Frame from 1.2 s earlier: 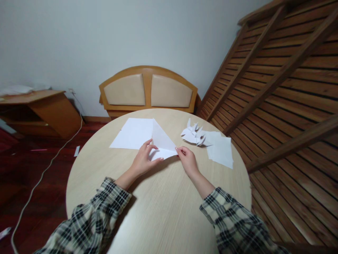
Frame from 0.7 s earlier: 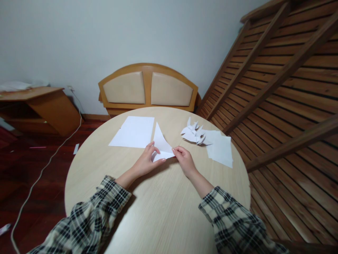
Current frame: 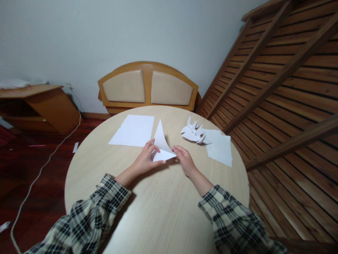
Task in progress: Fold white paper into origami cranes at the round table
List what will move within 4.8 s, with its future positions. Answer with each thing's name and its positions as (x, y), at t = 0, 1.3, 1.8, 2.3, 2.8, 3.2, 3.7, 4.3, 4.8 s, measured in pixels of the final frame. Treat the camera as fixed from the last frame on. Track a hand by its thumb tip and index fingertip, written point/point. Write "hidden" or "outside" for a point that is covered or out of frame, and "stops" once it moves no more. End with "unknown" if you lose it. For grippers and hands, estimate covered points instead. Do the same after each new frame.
creased white square paper: (162, 145) (161, 143) (161, 142) (156, 146) (160, 151) (164, 147) (164, 147) (162, 151) (161, 154)
left hand: (165, 163)/(159, 153) (162, 155)/(158, 151) (156, 148)/(155, 148) (136, 134)/(149, 136) (138, 137)/(152, 141) (146, 140)/(146, 146) (148, 145)/(148, 144) (147, 145)/(148, 143) (144, 144)/(145, 140)
right hand: (172, 147)/(170, 153) (166, 156)/(169, 148) (170, 153)/(170, 147) (173, 151)/(173, 148) (170, 154)/(170, 152) (174, 149)/(174, 147) (174, 150)/(174, 148) (174, 151)/(174, 150) (179, 154)/(177, 152)

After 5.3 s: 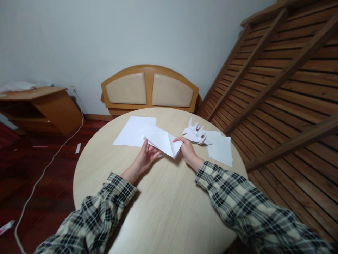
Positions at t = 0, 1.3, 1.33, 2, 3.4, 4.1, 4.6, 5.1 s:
creased white square paper: (162, 140) (166, 161) (167, 161) (163, 165) (166, 170) stops
left hand: (146, 137)/(156, 138) (165, 156)/(165, 155) (165, 157)/(166, 155) (160, 148)/(161, 147) (162, 149)/(161, 151) (161, 148)/(160, 153) stops
right hand: (178, 146)/(174, 143) (173, 149)/(169, 149) (172, 150)/(168, 149) (167, 158)/(167, 152) (167, 156)/(167, 156) (165, 157)/(165, 155) stops

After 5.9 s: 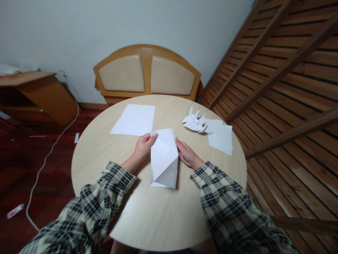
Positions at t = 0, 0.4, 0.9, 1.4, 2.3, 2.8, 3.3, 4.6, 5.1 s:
creased white square paper: (164, 158) (161, 153) (160, 151) (156, 146) (164, 164) (165, 164) (165, 166) (165, 164) (167, 150)
left hand: (159, 135)/(158, 140) (152, 131)/(152, 136) (148, 129)/(147, 137) (144, 126)/(141, 137) (162, 139)/(157, 146) (162, 139)/(158, 146) (162, 140)/(158, 147) (160, 137)/(157, 144) (160, 135)/(160, 140)
right hand: (175, 138)/(165, 143) (165, 150)/(164, 153) (162, 148)/(165, 151) (160, 152)/(161, 149) (170, 140)/(168, 139) (170, 141)/(170, 140) (169, 142)/(171, 141) (171, 140)/(170, 145) (170, 141)/(170, 141)

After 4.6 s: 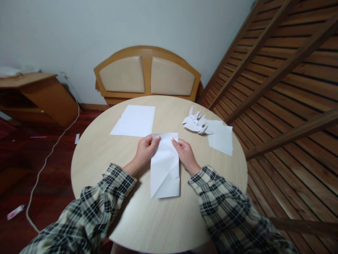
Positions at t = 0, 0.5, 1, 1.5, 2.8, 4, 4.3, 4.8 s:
creased white square paper: (165, 165) (167, 151) (177, 139) (174, 134) (179, 153) (177, 156) stops
left hand: (159, 138)/(157, 145) (160, 136)/(160, 140) (168, 151)/(168, 154) (154, 133)/(153, 137) (166, 142)/(166, 146) (170, 146)/(165, 151) (168, 144)/(165, 150) (165, 141)/(165, 148)
right hand: (171, 141)/(170, 146) (170, 142)/(170, 142) (184, 134)/(182, 134) (180, 137)/(181, 134) (169, 140)/(168, 141) (170, 141)/(168, 140) (170, 141)/(166, 141) (173, 141)/(169, 142)

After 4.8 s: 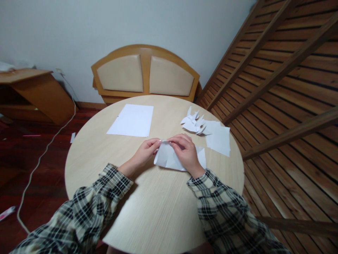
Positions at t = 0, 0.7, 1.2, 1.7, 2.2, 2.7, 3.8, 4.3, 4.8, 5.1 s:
creased white square paper: (175, 157) (176, 158) (176, 159) (176, 160) (176, 160) (176, 161) (177, 157) (182, 154) (181, 154) (181, 151)
left hand: (163, 142)/(163, 148) (162, 143)/(163, 146) (162, 143)/(164, 146) (163, 143)/(164, 146) (164, 143)/(164, 146) (166, 144)/(166, 145) (164, 142)/(163, 138) (171, 158)/(168, 160) (169, 158)/(167, 162) (170, 153)/(167, 154)
right hand: (171, 141)/(166, 142) (169, 141)/(168, 144) (167, 141)/(168, 147) (168, 143)/(168, 149) (168, 143)/(169, 149) (168, 143)/(169, 148) (170, 140)/(172, 145) (176, 136)/(178, 141) (176, 136)/(178, 141) (180, 133)/(182, 139)

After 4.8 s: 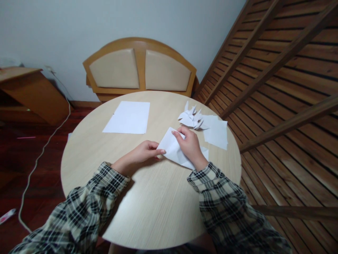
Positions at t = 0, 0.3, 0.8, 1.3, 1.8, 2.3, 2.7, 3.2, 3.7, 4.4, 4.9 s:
creased white square paper: (178, 150) (179, 146) (175, 147) (174, 148) (171, 152) (163, 160) (166, 152) (158, 136) (159, 137) (162, 143) (166, 142)
left hand: (166, 153)/(166, 157) (167, 149)/(165, 150) (165, 141)/(164, 139) (164, 140)/(162, 145) (153, 132)/(153, 143) (152, 129)/(151, 139) (165, 146)/(166, 149) (155, 135)/(155, 136) (156, 135)/(155, 137) (160, 139)/(159, 143) (158, 139)/(156, 147)
right hand: (174, 131)/(176, 136) (178, 128)/(179, 134) (181, 128)/(181, 134) (181, 129)/(180, 134) (177, 130)/(178, 136) (170, 134)/(173, 139) (179, 129)/(180, 135) (166, 136)/(169, 144) (167, 136)/(169, 144) (169, 135)/(173, 144) (171, 133)/(175, 142)

